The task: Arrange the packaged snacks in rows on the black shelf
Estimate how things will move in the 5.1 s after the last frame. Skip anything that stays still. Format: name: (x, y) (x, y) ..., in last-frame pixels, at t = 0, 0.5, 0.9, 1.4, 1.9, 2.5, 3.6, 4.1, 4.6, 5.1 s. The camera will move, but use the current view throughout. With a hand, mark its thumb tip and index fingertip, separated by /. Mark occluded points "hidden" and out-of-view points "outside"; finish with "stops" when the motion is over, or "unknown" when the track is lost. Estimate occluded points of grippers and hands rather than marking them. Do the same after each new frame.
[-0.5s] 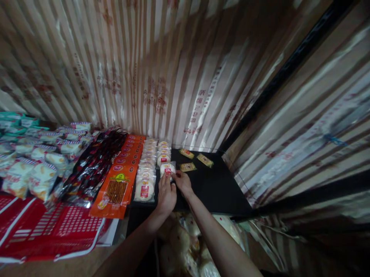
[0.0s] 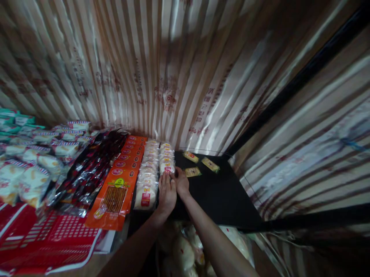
round white rice cracker packet with red label: hidden hidden hidden (183, 250) (180, 251) (181, 231) (169, 175) stops
left hand: (172, 182)/(170, 175) (177, 190)/(178, 183) (192, 259)/(194, 240) (181, 274)/(181, 251) (177, 262)/(179, 246) (172, 230)/(167, 209) (173, 193)/(172, 182) (170, 193)/(170, 183) (179, 204)/(180, 193) (207, 264)/(209, 243)
right hand: (172, 173)/(173, 169) (178, 182)/(177, 175) (197, 234)/(189, 224) (195, 256)/(190, 243) (191, 252)/(184, 237) (186, 232)/(186, 225) (172, 181)/(175, 181) (173, 183)/(176, 175) (183, 196)/(179, 187) (224, 247)/(221, 231)

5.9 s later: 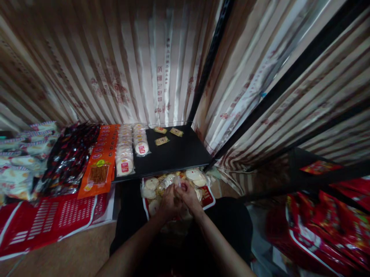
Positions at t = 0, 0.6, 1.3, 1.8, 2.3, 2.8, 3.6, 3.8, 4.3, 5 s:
round white rice cracker packet with red label: (176, 184) (158, 183) (149, 193) (146, 160) (144, 152) stops
round white rice cracker packet with red label: hidden hidden hidden hidden hidden hidden hidden (191, 175) (195, 176) (173, 182)
left hand: (178, 200)/(175, 185) (154, 187)/(159, 184) (146, 178)/(151, 188) (136, 168)/(139, 163) (145, 167)/(146, 158) (147, 170)/(148, 161) (162, 195)/(165, 187) (173, 197)/(177, 190) (182, 196)/(185, 186) (167, 186)/(169, 179)
right hand: (176, 186)/(178, 184) (164, 180)/(166, 171) (153, 193)/(147, 180) (150, 158)/(151, 162) (147, 152)/(149, 151) (149, 154)/(150, 150) (186, 181)/(185, 174) (193, 176)/(196, 169) (197, 177)/(202, 169) (179, 179)/(178, 174)

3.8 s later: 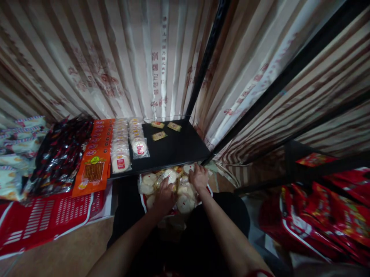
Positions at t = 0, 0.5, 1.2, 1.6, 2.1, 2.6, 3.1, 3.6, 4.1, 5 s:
round white rice cracker packet with red label: (189, 169) (193, 170) (171, 177) (163, 193) (151, 170) (144, 156) (142, 154) (141, 152) stops
left hand: (171, 192)/(175, 185) (180, 191)/(183, 181) (165, 182)/(167, 174) (160, 186)/(163, 186) (140, 178)/(142, 169) (142, 174)/(145, 162) (143, 172)/(143, 162) (143, 168)/(142, 159) (143, 168)/(142, 159) (176, 200)/(181, 199)
right hand: (192, 171)/(194, 164) (195, 171)/(200, 163) (177, 174)/(176, 169) (163, 183)/(161, 178) (157, 163)/(157, 164) (150, 152)/(150, 153) (147, 155)/(148, 149) (144, 153)/(146, 148) (146, 155)/(148, 148) (202, 174)/(204, 174)

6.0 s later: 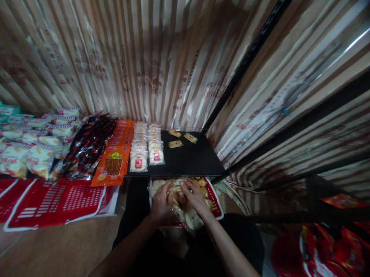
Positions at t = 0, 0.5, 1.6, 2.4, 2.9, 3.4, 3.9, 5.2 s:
round white rice cracker packet with red label: (176, 192) (165, 182) (157, 160) (156, 158) (156, 158) (156, 158) (156, 158) hidden
round white rice cracker packet with red label: hidden hidden hidden hidden (181, 187) (178, 192) (174, 195) (158, 164)
left hand: (170, 193)/(172, 184) (155, 182)/(156, 174) (157, 176)/(160, 169) (158, 178)/(159, 168) (177, 201)/(178, 192) (175, 202)/(175, 187) (170, 196)/(172, 194) (155, 174)/(155, 163)
right hand: (182, 184)/(180, 184) (170, 180)/(169, 180) (162, 164)/(164, 158) (168, 168)/(167, 162) (188, 190)/(188, 183) (182, 189)/(180, 187) (179, 189)/(177, 177) (162, 168)/(163, 167)

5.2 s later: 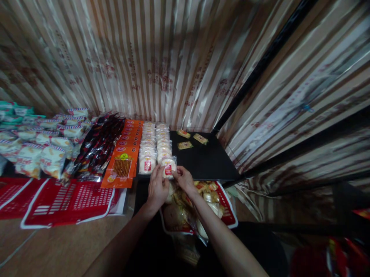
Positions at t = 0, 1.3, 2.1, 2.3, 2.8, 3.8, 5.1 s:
round white rice cracker packet with red label: (168, 168) (165, 160) (165, 160) (165, 160) (165, 160) (165, 160) hidden
round white rice cracker packet with red label: hidden hidden (207, 226) (207, 225) (206, 229) (177, 199) (167, 165)
left hand: (165, 178)/(165, 166) (167, 178)/(168, 167) (199, 227)/(202, 216) (201, 231)/(202, 217) (201, 223)/(201, 218) (172, 194)/(175, 193) (164, 181)/(166, 171)
right hand: (172, 172)/(173, 170) (169, 166)/(172, 159) (218, 210)/(215, 205) (218, 219)/(217, 211) (211, 219)/(208, 216) (184, 194)/(184, 203) (170, 168)/(174, 161)

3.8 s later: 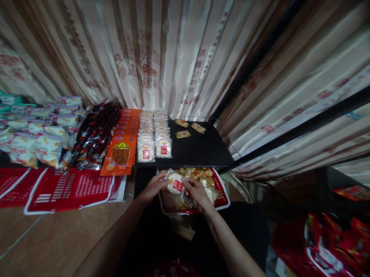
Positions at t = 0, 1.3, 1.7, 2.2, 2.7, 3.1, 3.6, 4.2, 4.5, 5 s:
round white rice cracker packet with red label: (175, 183) (166, 153) (164, 151) stops
round white rice cracker packet with red label: hidden hidden hidden hidden hidden (202, 199) (200, 198) (192, 195) (185, 189) (172, 179)
left hand: (170, 179)/(173, 178) (163, 168)/(165, 159) (165, 167)/(165, 157) (164, 166)/(164, 155) (173, 182)/(177, 177) (196, 208)/(199, 199) (197, 207)/(196, 194) (191, 195)/(193, 194) (179, 188)/(179, 182) (167, 173)/(170, 171)
right hand: (182, 179)/(182, 187) (168, 156)/(172, 149) (168, 154)/(171, 147) (166, 153)/(170, 146) (194, 177)/(192, 172) (210, 200)/(211, 191) (205, 199)/(206, 189) (194, 185)/(194, 185) (189, 180)/(189, 186) (178, 177)/(177, 172)

